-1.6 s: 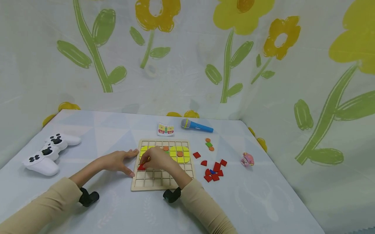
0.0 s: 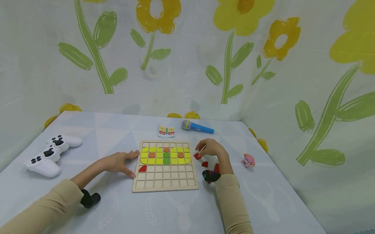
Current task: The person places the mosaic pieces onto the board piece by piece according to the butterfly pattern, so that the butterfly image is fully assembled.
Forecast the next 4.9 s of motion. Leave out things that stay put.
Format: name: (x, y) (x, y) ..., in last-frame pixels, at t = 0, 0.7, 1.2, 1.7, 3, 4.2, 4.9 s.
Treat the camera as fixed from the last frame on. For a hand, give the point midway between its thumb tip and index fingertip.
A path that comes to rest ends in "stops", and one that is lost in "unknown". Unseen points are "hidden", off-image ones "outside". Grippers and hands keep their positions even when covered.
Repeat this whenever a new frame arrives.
red square tile: (197, 156) (198, 151) (184, 146) (165, 155) (151, 168) stops
right hand: (195, 154) (196, 150) (183, 144) (164, 153) (153, 165) (215, 167) (215, 166)

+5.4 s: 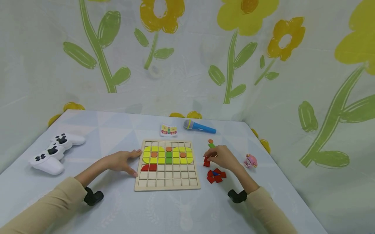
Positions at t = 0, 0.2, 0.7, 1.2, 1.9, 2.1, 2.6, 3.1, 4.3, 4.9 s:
red square tile: (207, 160) (197, 160) (170, 164) (162, 167) stops
green square tile: (212, 146) (212, 146) (212, 146) (212, 146) (212, 146) (212, 145) (212, 145) (211, 145) (203, 147) (180, 155)
right hand: (205, 159) (195, 158) (168, 163) (159, 165) (171, 154) (185, 146) (207, 146) (209, 148) (202, 147) (179, 155)

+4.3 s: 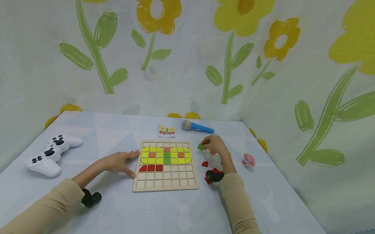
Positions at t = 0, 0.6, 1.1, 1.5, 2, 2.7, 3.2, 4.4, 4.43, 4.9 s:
green square tile: (201, 147) (178, 155) (169, 166) stops
red square tile: (224, 163) (224, 163) (224, 163) (224, 163) (224, 163) (224, 163) (224, 163) (205, 161) (202, 163) (184, 165)
right hand: (200, 147) (177, 155) (167, 164) (167, 166) (169, 165) (210, 162) (220, 164) (202, 163) (200, 163) (182, 163)

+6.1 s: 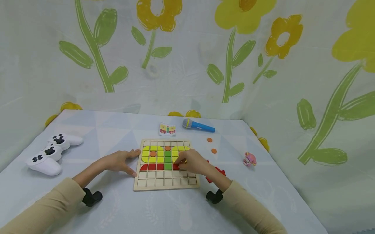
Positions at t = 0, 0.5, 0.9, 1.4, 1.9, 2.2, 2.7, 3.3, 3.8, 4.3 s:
red square tile: (217, 178) (217, 178) (217, 178) (217, 177) (217, 175) (209, 172) (191, 167) (183, 166) stops
right hand: (176, 166) (197, 166) (212, 177) (215, 179) (214, 177) (206, 171) (190, 167) (183, 165) (185, 167) (199, 176)

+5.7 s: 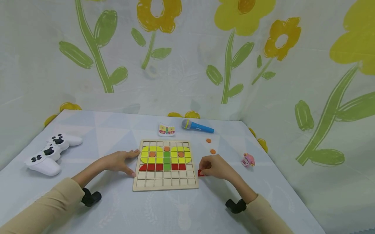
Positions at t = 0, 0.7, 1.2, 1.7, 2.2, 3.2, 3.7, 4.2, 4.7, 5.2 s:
red quarter-circle tile: (201, 173) (190, 166) stops
red quarter-circle tile: (208, 173) (208, 173) (208, 173) (208, 173) (208, 172) (164, 165) (144, 173) stops
right hand: (199, 173) (188, 165) (188, 166) (201, 171) (207, 173) (162, 166) (141, 171) (139, 174) (148, 172) (185, 160)

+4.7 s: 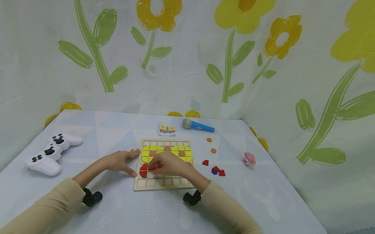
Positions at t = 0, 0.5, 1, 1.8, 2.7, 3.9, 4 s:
orange round tile: (213, 151) (213, 151) (213, 151) (212, 153) (172, 163) (152, 174) (151, 174)
right hand: (149, 172) (185, 159) (208, 152) (209, 155) (169, 163) (153, 174) (157, 172)

